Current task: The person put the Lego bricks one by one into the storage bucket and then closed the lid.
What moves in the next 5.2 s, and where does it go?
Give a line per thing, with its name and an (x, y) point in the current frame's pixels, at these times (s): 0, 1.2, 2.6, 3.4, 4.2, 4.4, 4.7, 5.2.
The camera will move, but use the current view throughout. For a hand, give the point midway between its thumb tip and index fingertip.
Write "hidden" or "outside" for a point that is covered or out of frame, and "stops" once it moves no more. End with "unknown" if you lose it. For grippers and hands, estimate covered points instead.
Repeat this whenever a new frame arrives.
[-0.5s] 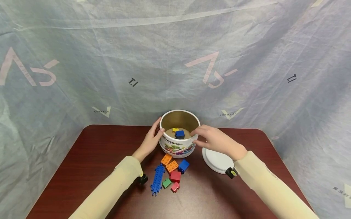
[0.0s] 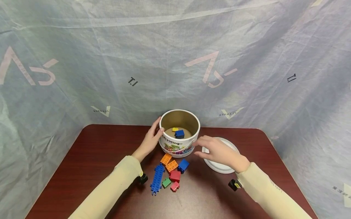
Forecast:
large blue square brick: (183, 165) (183, 165) (187, 169) (191, 157) (188, 137) (187, 132) (185, 126) (184, 122)
right hand: (194, 151) (187, 164) (191, 169) (195, 158) (193, 137) (191, 132) (189, 126) (187, 121)

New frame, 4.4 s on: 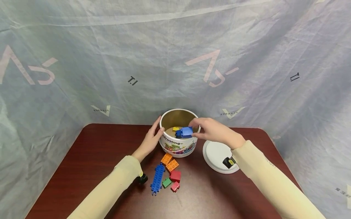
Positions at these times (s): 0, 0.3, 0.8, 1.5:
large blue square brick: (187, 132) (186, 125) (184, 122) (176, 124)
right hand: (191, 132) (190, 126) (188, 120) (180, 123)

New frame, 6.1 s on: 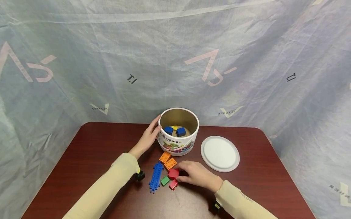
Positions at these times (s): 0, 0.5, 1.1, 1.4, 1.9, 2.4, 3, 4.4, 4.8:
large red square brick: (173, 174) (176, 174) (181, 170) (183, 166) (186, 159) (186, 149) (184, 134) (179, 121) (176, 124)
right hand: (175, 175) (178, 174) (184, 171) (186, 167) (189, 160) (189, 149) (187, 135) (181, 121) (179, 125)

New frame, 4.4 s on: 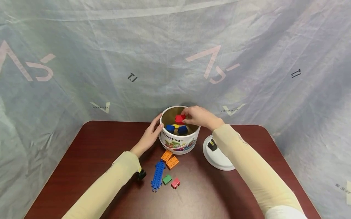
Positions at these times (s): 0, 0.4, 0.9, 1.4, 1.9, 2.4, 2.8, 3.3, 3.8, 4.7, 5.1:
large red square brick: (180, 119) (178, 123) (177, 125) (177, 126) (176, 132) stops
right hand: (183, 120) (181, 124) (180, 126) (179, 127) (181, 127) (185, 130) (191, 134) (190, 148) (187, 166) (180, 182) (178, 184)

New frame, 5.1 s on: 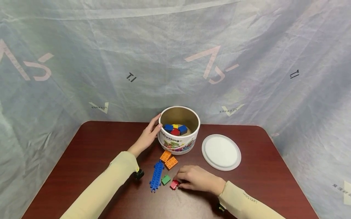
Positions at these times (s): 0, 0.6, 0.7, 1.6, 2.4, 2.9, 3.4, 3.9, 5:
small red brick: (174, 184) (176, 184) (176, 185) (180, 183) (187, 160) (189, 144) (188, 131) (186, 122) (181, 125)
right hand: (177, 184) (177, 185) (178, 186) (182, 184) (189, 163) (191, 147) (191, 134) (189, 125) (184, 126)

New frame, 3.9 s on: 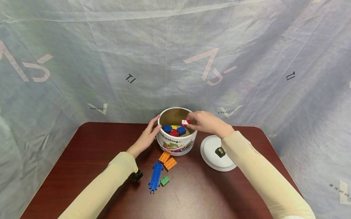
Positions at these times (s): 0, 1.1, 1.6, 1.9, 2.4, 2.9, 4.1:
left hand: (160, 121) (161, 121) (161, 121) (161, 121) (160, 122) (161, 121) (153, 129)
right hand: (188, 126) (183, 127) (182, 124) (185, 121) (194, 122) (195, 125) (192, 126)

